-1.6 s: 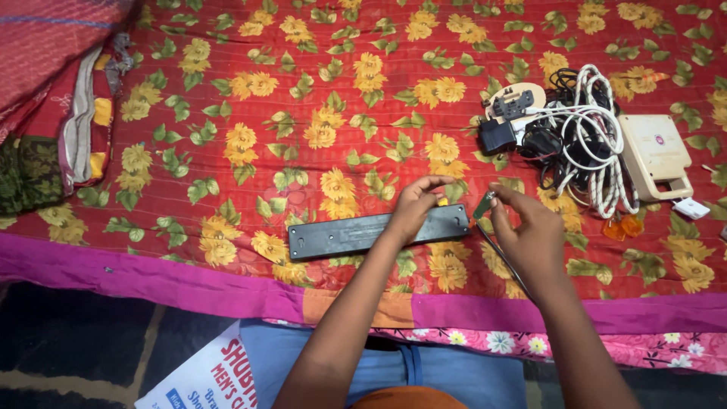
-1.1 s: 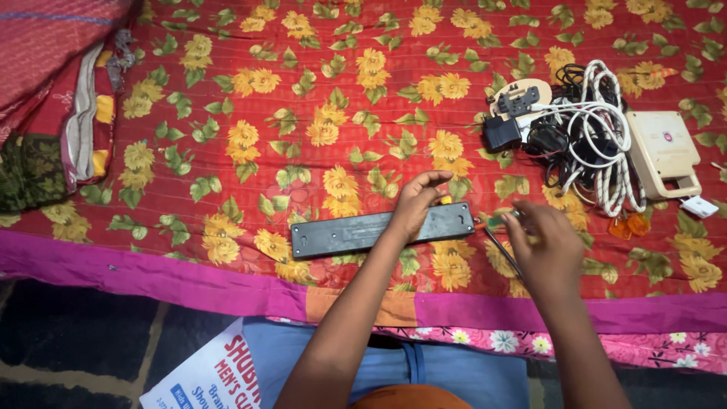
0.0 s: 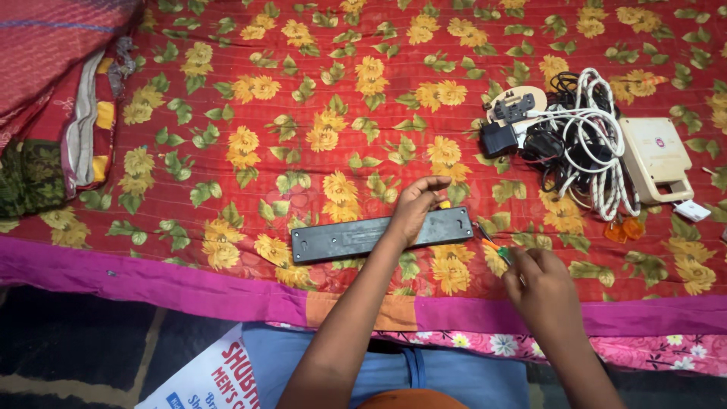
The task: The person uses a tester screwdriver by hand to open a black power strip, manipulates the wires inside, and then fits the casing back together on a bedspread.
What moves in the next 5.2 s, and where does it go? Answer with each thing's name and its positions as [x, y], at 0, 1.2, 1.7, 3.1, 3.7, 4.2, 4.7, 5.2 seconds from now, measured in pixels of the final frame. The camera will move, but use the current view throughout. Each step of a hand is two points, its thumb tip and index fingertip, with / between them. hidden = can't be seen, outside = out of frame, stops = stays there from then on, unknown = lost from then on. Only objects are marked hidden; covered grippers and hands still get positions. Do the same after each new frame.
green and orange tester screwdriver: [500, 251] [484, 230] [489, 222] [492, 211] [512, 214] [491, 229] [488, 227] [493, 221]
left hand: [437, 194]/[447, 181] [440, 195]/[450, 183] [444, 200]/[457, 194] [395, 177]/[395, 175] [462, 218]/[439, 183] [477, 251]/[454, 200] stops
right hand: [511, 271]/[511, 250] [488, 224]/[506, 226] [501, 196]/[506, 200] [510, 192]/[510, 202] [504, 232]/[513, 207] [499, 250]/[499, 226] [495, 247]/[496, 226] [503, 224]/[503, 227]

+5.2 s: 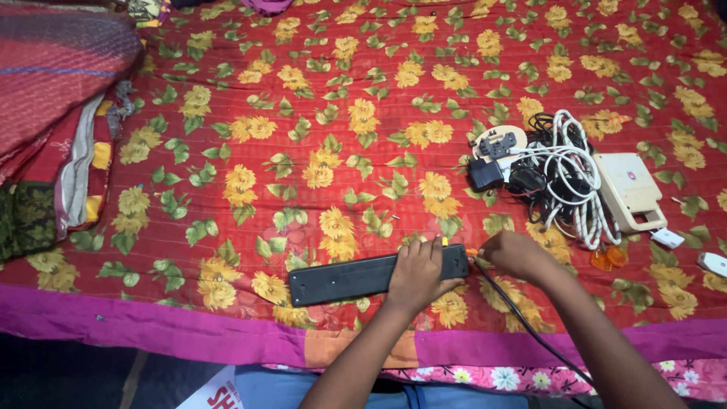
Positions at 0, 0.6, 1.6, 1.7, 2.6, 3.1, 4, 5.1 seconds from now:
green and orange tester screwdriver: [475, 252] hidden hidden hidden [459, 222] [463, 226] [459, 225] [464, 221]
left hand: [462, 283]/[437, 236] [461, 283]/[435, 240] [454, 264]/[435, 240] [451, 262]/[439, 240] [463, 234]/[457, 218] [448, 236]/[456, 228] [456, 241]/[450, 225] [455, 236]/[448, 231]
right hand: [484, 255]/[485, 258] [495, 253]/[493, 250] [444, 253]/[432, 240] [444, 257]/[427, 239] [458, 215]/[476, 211] [469, 217]/[476, 211] [473, 218]/[463, 204] [466, 215]/[470, 206]

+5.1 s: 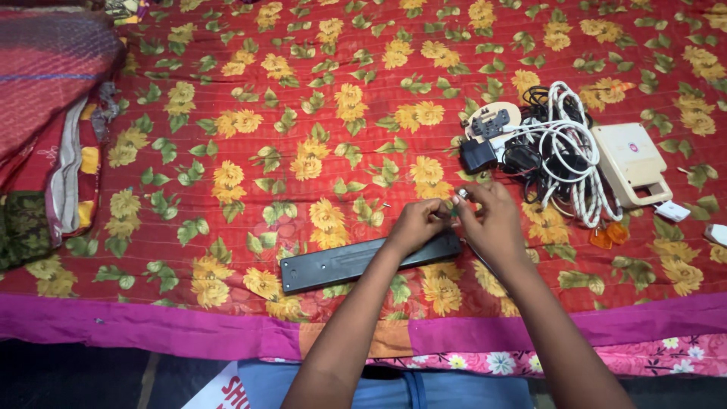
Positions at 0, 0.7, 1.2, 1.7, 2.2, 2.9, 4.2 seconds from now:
left hand: [451, 222]/[444, 218] [446, 225]/[455, 215] [453, 225]/[452, 220] [452, 225]/[449, 214] [451, 222]/[455, 215] [456, 224]/[450, 214] [434, 220]/[451, 205]
right hand: [458, 200]/[462, 191] [465, 205]/[462, 179] [459, 201]/[463, 180] [461, 195]/[468, 192] [468, 197]/[465, 186] [468, 198]/[455, 185] [476, 210]/[478, 188]

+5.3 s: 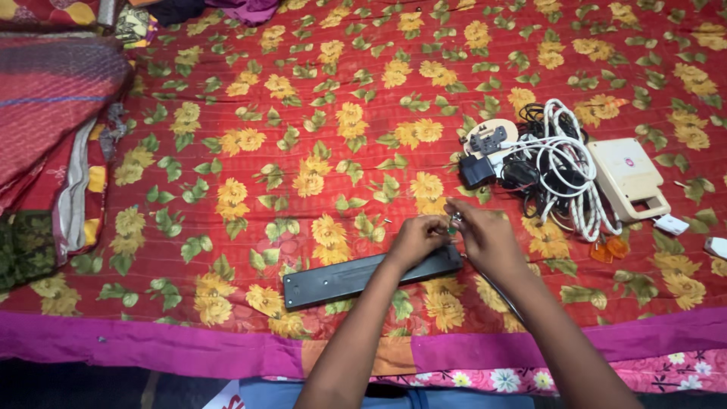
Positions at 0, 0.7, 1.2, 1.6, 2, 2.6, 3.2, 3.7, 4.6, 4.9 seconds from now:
right hand: [461, 224]/[455, 199] [461, 214]/[461, 191] [455, 212]/[449, 194] [463, 209]/[457, 201] [458, 211]/[457, 201] [460, 211]/[458, 191] [451, 211]/[452, 196] [460, 208]/[454, 193] [457, 210]/[454, 189] [466, 203]/[456, 189]

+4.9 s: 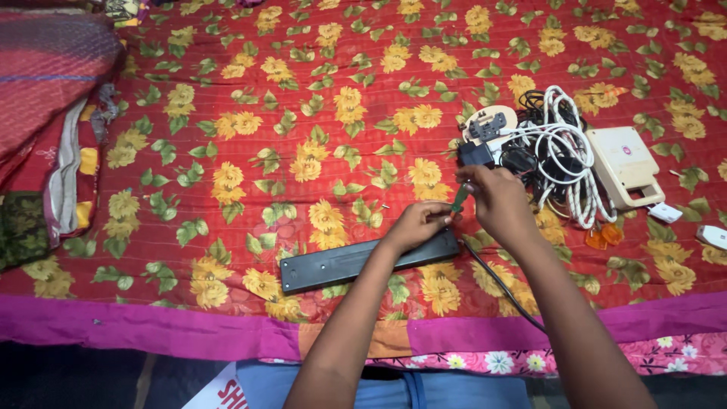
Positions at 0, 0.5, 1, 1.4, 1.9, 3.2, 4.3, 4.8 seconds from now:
left hand: [451, 222]/[456, 213] [454, 224]/[449, 217] [452, 226]/[445, 216] [452, 222]/[448, 210] [449, 223]/[456, 217] [452, 220]/[453, 213] [453, 227]/[452, 219] [428, 203]/[441, 193]
right hand: [468, 186]/[459, 173] [457, 199]/[453, 183] [457, 195]/[457, 185] [451, 200]/[455, 188] [462, 204]/[452, 185] [463, 195]/[462, 178] [452, 197]/[454, 187] [467, 191]/[466, 180]

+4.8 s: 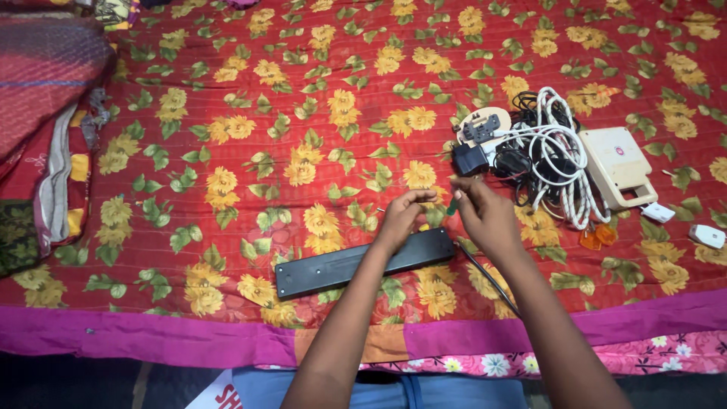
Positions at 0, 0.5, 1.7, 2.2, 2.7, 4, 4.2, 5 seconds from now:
left hand: [421, 205]/[434, 194] [419, 204]/[432, 193] [419, 206]/[432, 196] [420, 205]/[433, 197] [421, 205]/[433, 198] [424, 212]/[438, 205] [428, 216]/[440, 210] [425, 214]/[434, 208]
right hand: [458, 193]/[457, 182] [460, 192]/[472, 169] [463, 191]/[461, 178] [460, 191]/[465, 176] [463, 197]/[455, 177] [461, 193]/[462, 173] [464, 193]/[462, 179] [473, 194]/[468, 177]

